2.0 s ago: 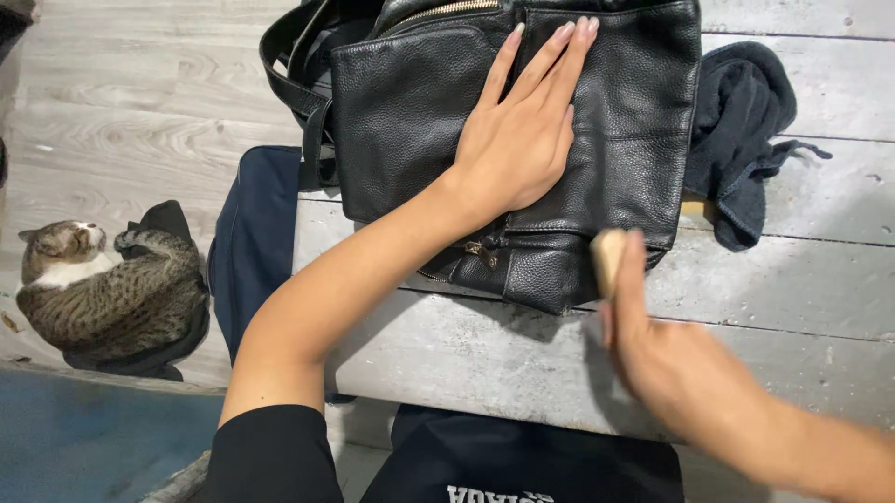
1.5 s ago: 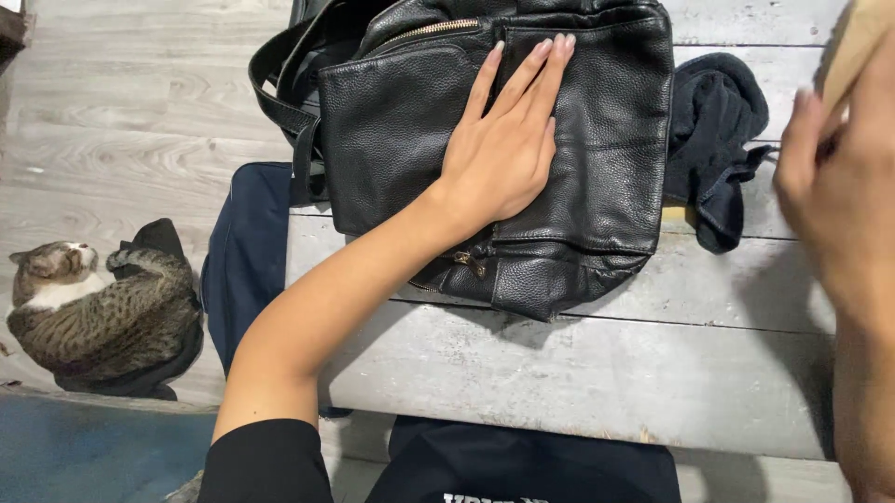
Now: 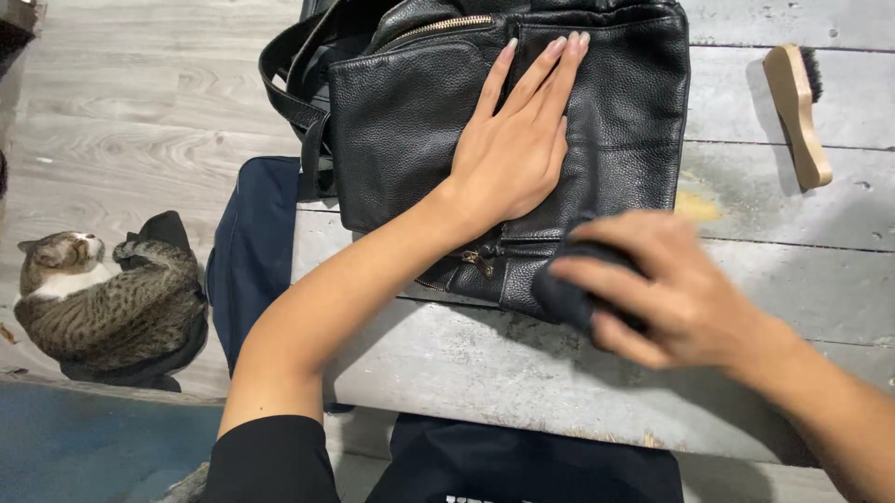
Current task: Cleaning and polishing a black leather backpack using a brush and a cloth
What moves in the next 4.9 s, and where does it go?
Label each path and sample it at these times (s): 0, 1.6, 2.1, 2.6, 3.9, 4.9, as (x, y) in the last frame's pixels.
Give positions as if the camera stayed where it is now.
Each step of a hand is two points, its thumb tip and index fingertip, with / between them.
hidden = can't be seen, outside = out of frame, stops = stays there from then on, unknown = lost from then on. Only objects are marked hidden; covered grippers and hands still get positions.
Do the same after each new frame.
black leather backpack: (509, 148) (516, 149) (512, 149) (511, 149) (495, 223) (491, 230)
wooden brush: (797, 115) (797, 115) (797, 115) (797, 115) (797, 115) (757, 98)
dark navy cloth: (587, 286) (725, 174) (810, 124) (886, 80) (854, 74) (854, 74)
left hand: (563, 120)/(582, 44) (569, 130)/(596, 48) (570, 139)/(591, 84) (577, 134)/(597, 82) (640, 225)/(657, 103) (629, 332)/(670, 266)
right hand: (593, 305)/(568, 260) (768, 160)/(790, 130) unknown

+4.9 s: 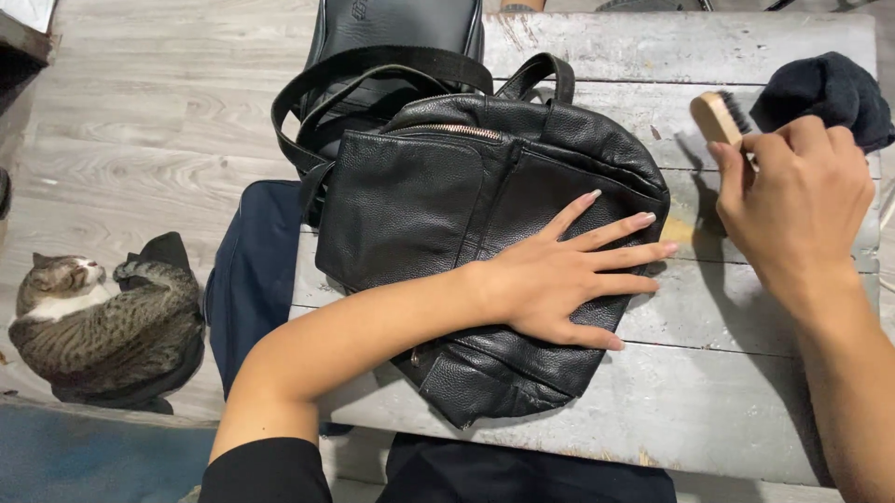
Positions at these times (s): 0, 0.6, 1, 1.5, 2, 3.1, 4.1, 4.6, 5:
wooden brush: (727, 134) (700, 137) (641, 149) (611, 182) (614, 171) (614, 159) (602, 182) (626, 151) (612, 193)
right hand: (723, 142)/(746, 150) (726, 147)/(727, 111) (658, 169)/(657, 134) (653, 195)/(631, 164) (648, 185)/(631, 160) (654, 184)/(630, 155) (642, 192)/(620, 168) (660, 186)/(641, 149) (654, 204)/(629, 173)

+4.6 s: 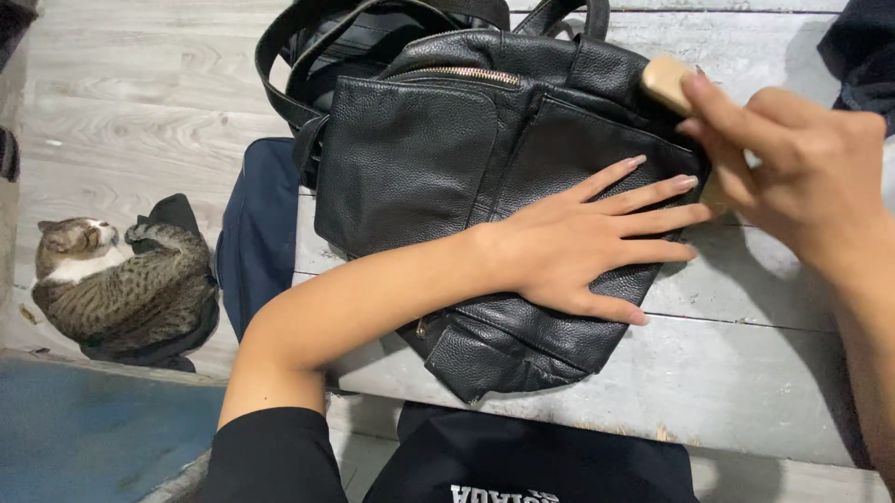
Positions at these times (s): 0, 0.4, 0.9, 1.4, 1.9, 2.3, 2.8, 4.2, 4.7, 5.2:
wooden brush: (678, 92) (654, 147) (726, 101) (706, 89) (690, 69) (711, 54) (672, 35) (649, 29) (752, 17) (708, 22)
right hand: (705, 138)/(686, 93) (696, 160)/(669, 123) (749, 142)/(730, 103) (726, 122)/(715, 89) (713, 93)/(703, 61) (724, 79)/(721, 48) (692, 64)/(680, 34) (680, 88)/(650, 45) (764, 44)/(767, 8) (796, 48)/(814, 1)

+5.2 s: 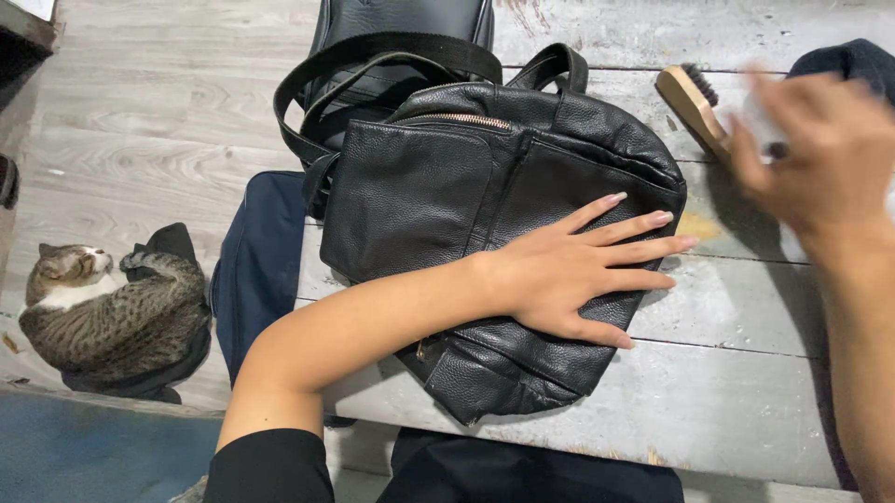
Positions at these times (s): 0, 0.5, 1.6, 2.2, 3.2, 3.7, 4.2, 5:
dark navy cloth: (846, 67) (850, 97) (628, 170) (613, 153) (600, 133) (591, 158) (793, 100) (825, 91)
left hand: (631, 346)/(673, 284) (630, 347)/(673, 284) (626, 347)/(664, 282) (629, 346)/(667, 283) (623, 349)/(662, 285) (622, 349)/(661, 283) (624, 349)/(668, 286) (635, 221)/(611, 117)
right hand: (744, 106)/(755, 70) (840, 65)/(863, 45) (651, 168)/(622, 132) (632, 155)/(612, 111) (612, 131)/(613, 101) (630, 164)/(618, 122) (762, 70)/(802, 35) (684, 153)/(706, 142)

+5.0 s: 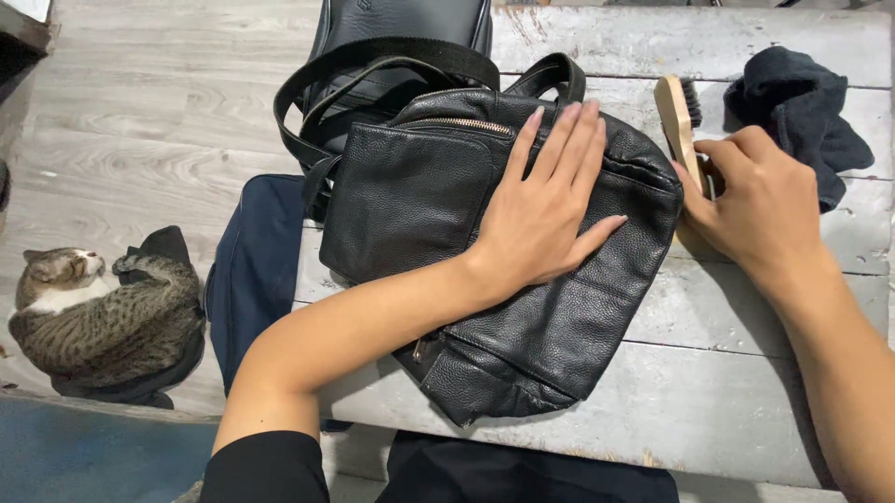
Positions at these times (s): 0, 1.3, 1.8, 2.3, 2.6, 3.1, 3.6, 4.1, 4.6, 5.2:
black leather backpack: (498, 249) (506, 246) (601, 239) (600, 243) (597, 244) (609, 244) (604, 239) (605, 240) (621, 156) (670, 196)
wooden brush: (681, 130) (722, 118) (809, 81) (740, 118) (706, 131) (868, 76) (816, 95) (789, 117) hidden hidden
left hand: (630, 223)/(607, 121) (601, 203)/(606, 139) (556, 126)/(525, 96) (565, 128)/(524, 93) (569, 131)/(527, 110) (594, 164)/(523, 106) (587, 170)/(523, 108) (588, 168)/(523, 114) (587, 104)/(512, 36) (521, 260)/(521, 320)
right hand: (677, 157)/(698, 147) (652, 182)/(702, 180) (741, 141)/(805, 121) (676, 166)/(769, 142) (675, 166)/(742, 151) (712, 174)/(819, 131) (699, 186)/(733, 145) (703, 206)/(727, 164) (753, 187)/(770, 111) (811, 166)/(793, 137)

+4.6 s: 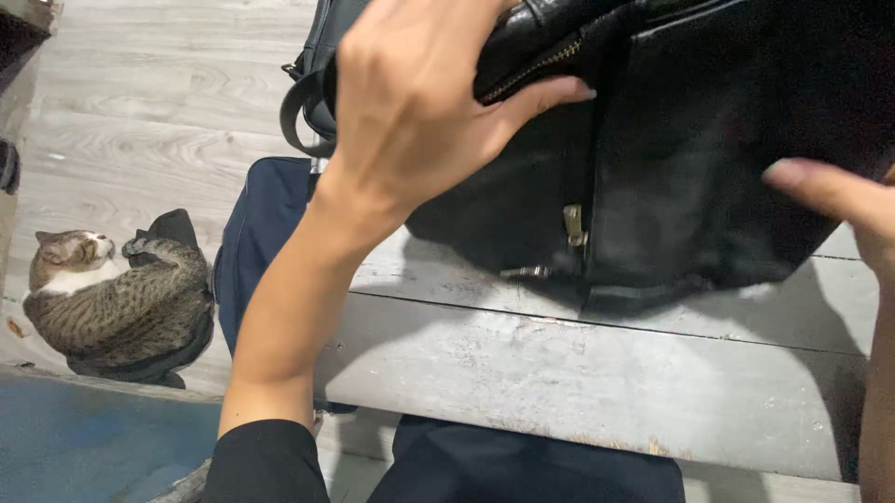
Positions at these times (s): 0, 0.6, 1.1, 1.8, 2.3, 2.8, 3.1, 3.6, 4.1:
black leather backpack: (629, 140) (681, 182) (608, 186) (592, 191) (586, 196) (578, 202) stops
wooden brush: hidden hidden (772, 201) (666, 249) (577, 346) (550, 346) (676, 200) (760, 119) (682, 136)
left hand: (592, 82)/(512, 7) (512, 252)/(512, 317) (519, 309)/(501, 314) (575, 262)/(563, 242) (627, 196)/(653, 141) (643, 173)/(688, 91) (642, 191)/(682, 110) (633, 157)/(689, 96) (624, 135)/(684, 74)
right hand: (770, 173)/(792, 91) (833, 150)/(816, 120) (781, 141)/(779, 133) (651, 217)/(677, 205) (576, 284)/(610, 274) (558, 286)/(590, 282) (671, 210)/(701, 207) (747, 153)/(756, 138) (695, 155)/(698, 111)

